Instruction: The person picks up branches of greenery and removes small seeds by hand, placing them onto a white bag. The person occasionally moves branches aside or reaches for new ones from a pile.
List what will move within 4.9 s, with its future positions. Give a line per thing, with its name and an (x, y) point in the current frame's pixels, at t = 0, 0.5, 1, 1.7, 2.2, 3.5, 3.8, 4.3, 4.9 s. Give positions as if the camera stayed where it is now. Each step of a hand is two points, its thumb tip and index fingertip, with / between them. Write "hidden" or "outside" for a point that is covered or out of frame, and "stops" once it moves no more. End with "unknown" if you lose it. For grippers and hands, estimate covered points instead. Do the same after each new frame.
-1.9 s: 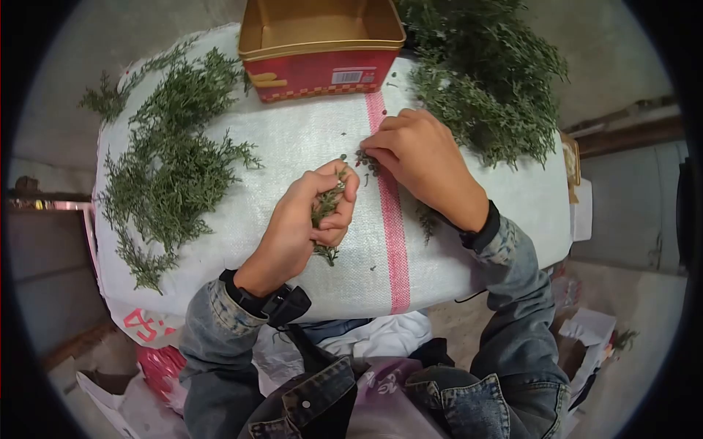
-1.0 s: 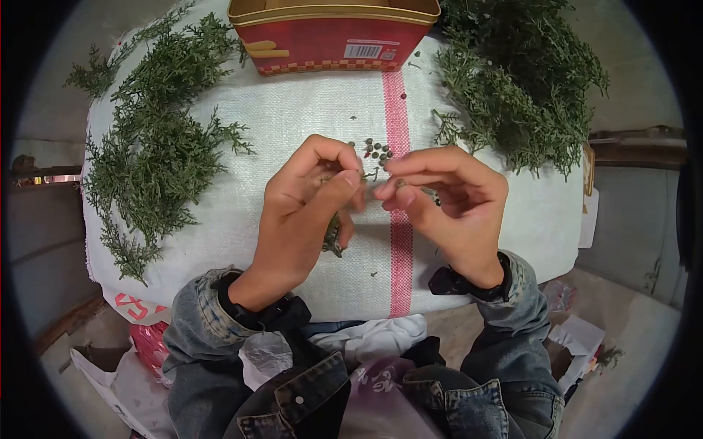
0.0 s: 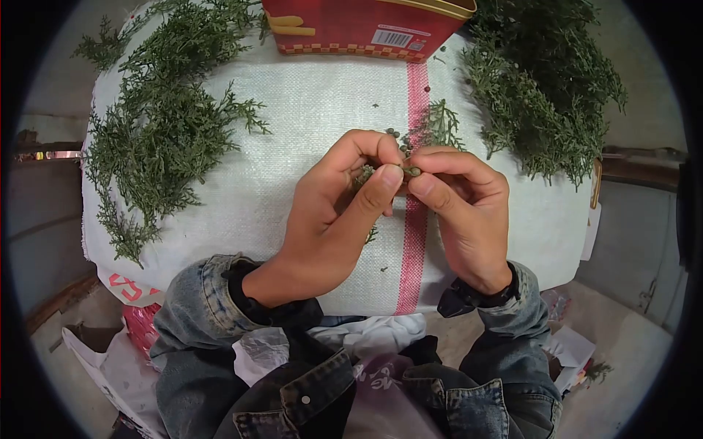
bunch of green sprigs with seeds: (364, 181) (357, 185) (355, 189) (353, 188) (354, 189) (363, 218) (364, 216) (362, 225) (346, 220)
forked cypress sprig: (439, 132) (439, 132) (439, 132) (439, 132) (439, 132) (439, 132) (440, 171) (450, 172) (449, 174)
left hand: (395, 171)/(399, 166) (393, 175)/(396, 165) (389, 180)/(390, 169) (386, 179)/(387, 172) (389, 178)/(393, 170) (391, 168)/(394, 162) (386, 180)/(392, 166) (385, 191)/(388, 168) (382, 176)/(357, 177)
right hand: (418, 190)/(419, 158) (411, 196)/(416, 163) (412, 190)/(413, 158) (408, 191)/(407, 160) (409, 190)/(408, 163) (490, 145)/(491, 106) (477, 151)/(453, 123) (482, 151)/(468, 134) (480, 149)/(472, 165)

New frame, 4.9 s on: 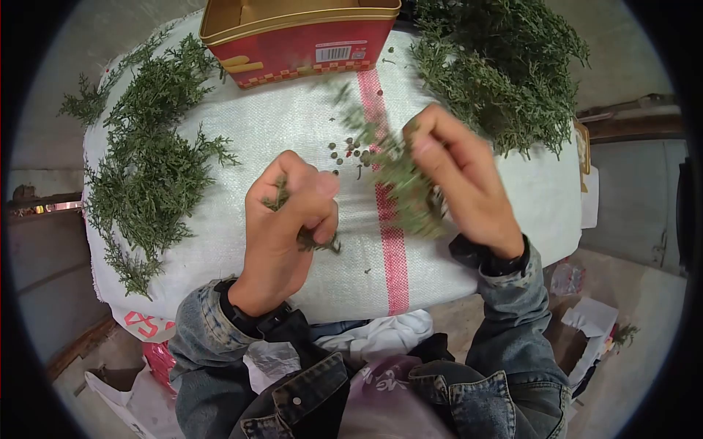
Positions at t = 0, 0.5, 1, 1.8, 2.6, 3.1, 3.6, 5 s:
bunch of green sprigs with seeds: (304, 228) (312, 222) (309, 213) (302, 223) (323, 226) (322, 228) (304, 219) (298, 227)
forked cypress sprig: (398, 170) (367, 202) (368, 179) (334, 247) (342, 257) (338, 261) (353, 257) (329, 279)
small cypress sprig: hidden hidden hidden (394, 231) (390, 214) stops
small green seed: hidden hidden hidden (432, 133) (432, 133) (417, 147) (384, 197) (360, 210)
left hand: (328, 184)/(309, 189) (325, 173)/(286, 186) (360, 193)/(314, 188) (298, 160)/(320, 141) (325, 171)/(352, 154) (325, 175)/(328, 178) (348, 199)/(343, 193) (350, 224)/(343, 208)
right hand: (419, 140)/(417, 156) (385, 177)/(391, 186) (392, 170)/(397, 174) (422, 232)/(408, 206) (451, 130)/(446, 116) (431, 150)/(427, 143) (394, 208)/(385, 175) (370, 227)/(372, 204)

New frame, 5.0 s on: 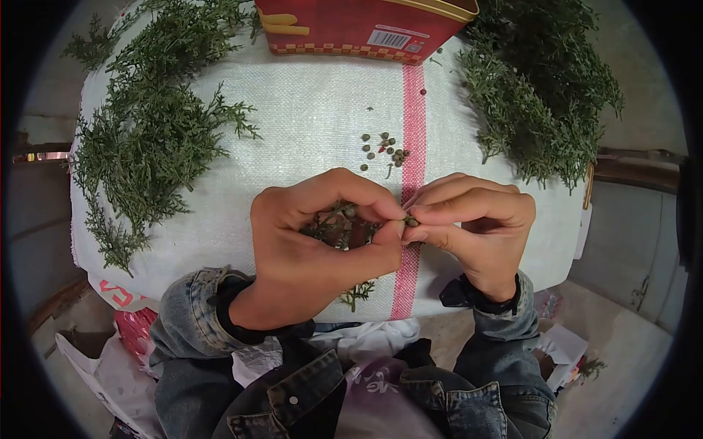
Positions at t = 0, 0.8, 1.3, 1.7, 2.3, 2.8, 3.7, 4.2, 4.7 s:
bunch of green sprigs with seeds: (333, 228) (350, 224) (351, 221) (352, 224) (351, 235) (359, 249) (347, 233) (361, 232) (357, 224)
forked cypress sprig: (356, 290) (364, 281) (353, 294) (353, 298) (360, 290) (375, 294) (357, 294) (354, 299) (360, 281)
small cypress sprig: (437, 229) (437, 229) (437, 229) (437, 229) (437, 229) (440, 196) (399, 243) (387, 278) (386, 267)
small green seed: (412, 222) (414, 215) (409, 216) (409, 217) (381, 176) hidden hidden hidden hidden
small green seed: hidden hidden hidden hidden hidden hidden hidden (408, 151) (423, 195)
left hand: (391, 233)/(391, 216) (395, 224)/(393, 209) (397, 224)/(396, 210) (391, 218)/(390, 212) (367, 176)/(370, 171) (374, 178)/(363, 181) (372, 160)/(392, 180) (378, 177)/(397, 198) (367, 181)/(384, 188)
right hand: (410, 238)/(421, 215) (417, 229)/(421, 202) (412, 232)/(418, 209) (413, 231)/(417, 211) (436, 230)/(435, 182) (445, 214)/(441, 192) (471, 158)/(453, 132) (433, 160)/(426, 147) (439, 197)/(429, 187)

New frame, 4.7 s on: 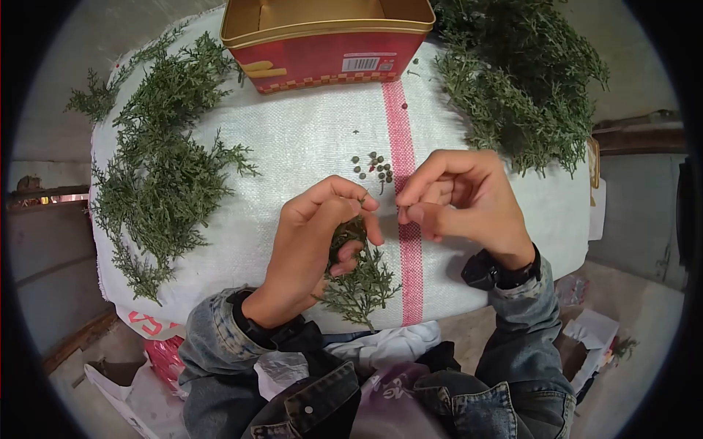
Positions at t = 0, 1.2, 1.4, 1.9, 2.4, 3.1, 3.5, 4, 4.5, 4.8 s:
bunch of green sprigs with seeds: (349, 241) (332, 229) (333, 231) (332, 235) (333, 236) (334, 236) (334, 231) (366, 244) (365, 246) (357, 242)
forked cypress sprig: (357, 291) (365, 282) (366, 280) (365, 281) (366, 281) (367, 282) (369, 279) stops
small cypress sprig: (379, 277) (379, 264) (379, 267) (375, 269) (375, 268) (376, 267) (376, 263) (388, 259) (387, 261) (379, 261)
small green seed: (403, 209) (375, 202) (376, 208) (376, 212) (377, 211) (381, 210) (380, 205) stops
left hand: (353, 202)/(370, 206) (361, 204)/(358, 200) (362, 208)/(354, 203) (372, 221)/(354, 211) (368, 214)/(356, 208) (371, 220)/(362, 208) (370, 209)/(364, 203) (366, 201)/(364, 195) stops
right hand: (418, 207)/(408, 200) (391, 201)/(378, 188) (390, 211)/(378, 195) (389, 215)/(378, 200) (388, 209)/(377, 202) (389, 213)/(385, 198) (388, 207)/(381, 194) (395, 202)/(385, 185) (392, 208)/(384, 192) (390, 209)/(384, 191)

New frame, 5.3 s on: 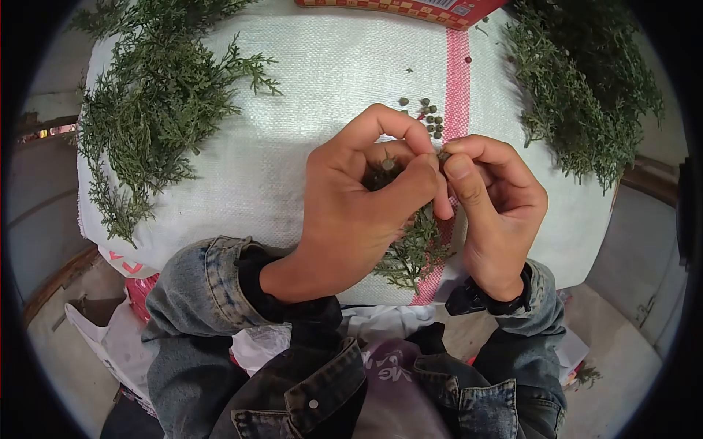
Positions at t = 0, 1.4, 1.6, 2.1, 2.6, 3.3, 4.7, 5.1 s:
bunch of green sprigs with seeds: (401, 209) (395, 205) (387, 248) (383, 264) (383, 270) hidden (372, 271) (368, 323)
forked cypress sprig: (409, 256) (408, 261) (389, 288) (387, 285) (388, 290) hidden (382, 310) (370, 346)
long cypress sprig: hidden hidden hidden (113, 146) (62, 175) hidden (432, 197) (434, 261)
short cypress sprig: hidden hidden hidden hidden hidden hidden (510, 156) (515, 199)
left hand: (428, 155)/(426, 148) (421, 170)/(416, 148) (427, 179)/(427, 165) (420, 170)/(417, 185) (424, 178)/(422, 188) unknown
right hand: (454, 168)/(450, 143) (446, 153)/(434, 123) (366, 87)/(355, 24) (122, 108)/(86, 93) (54, 125)/(43, 126) unknown

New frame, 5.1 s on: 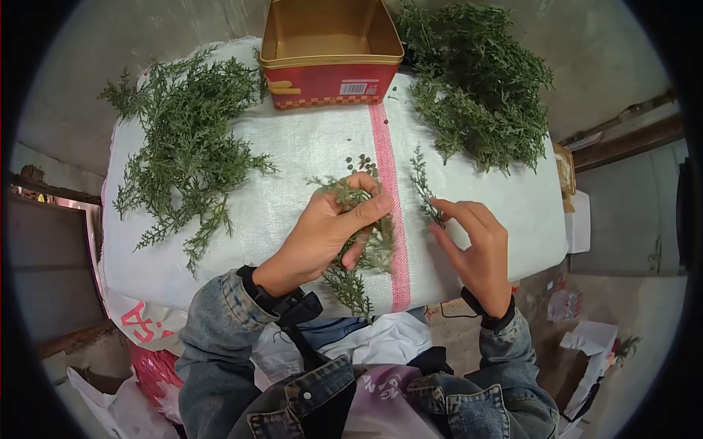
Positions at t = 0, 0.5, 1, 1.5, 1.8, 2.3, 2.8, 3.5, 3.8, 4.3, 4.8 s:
bunch of green sprigs with seeds: (343, 269) (343, 274) (353, 259) (350, 253) (334, 220) (333, 221) (339, 217) (333, 200) stops
forked cypress sprig: (348, 288) (342, 288) (357, 278) (351, 270) (343, 254) (341, 250) (351, 244) stops
long cypress sprig: (368, 219) (387, 234) (412, 247) (415, 258) (343, 240) (356, 234) (365, 225) (368, 237) stops
short cypress sprig: (424, 189) (414, 190) (403, 191) (389, 192) (389, 192) (389, 192) (389, 192) hidden hidden hidden hidden
left hand: (384, 199)/(381, 211) (391, 214)/(394, 223) (383, 201)/(396, 188) (378, 204)/(383, 212) (341, 171)/(348, 186) (337, 167)/(342, 176) (342, 171)/(345, 168) (357, 182)/(351, 181) (360, 183)/(355, 181) (356, 184)/(353, 182) (355, 187)/(353, 185)
right hand: (450, 223)/(446, 206) (412, 199)/(406, 188) (412, 209)/(400, 217) (392, 224)/(371, 237) (418, 200)/(411, 194) (384, 171)/(382, 163) (386, 162)/(383, 157) (378, 174)/(364, 166) (378, 178)/(366, 174) (375, 182)/(366, 172) (374, 183)/(366, 171)

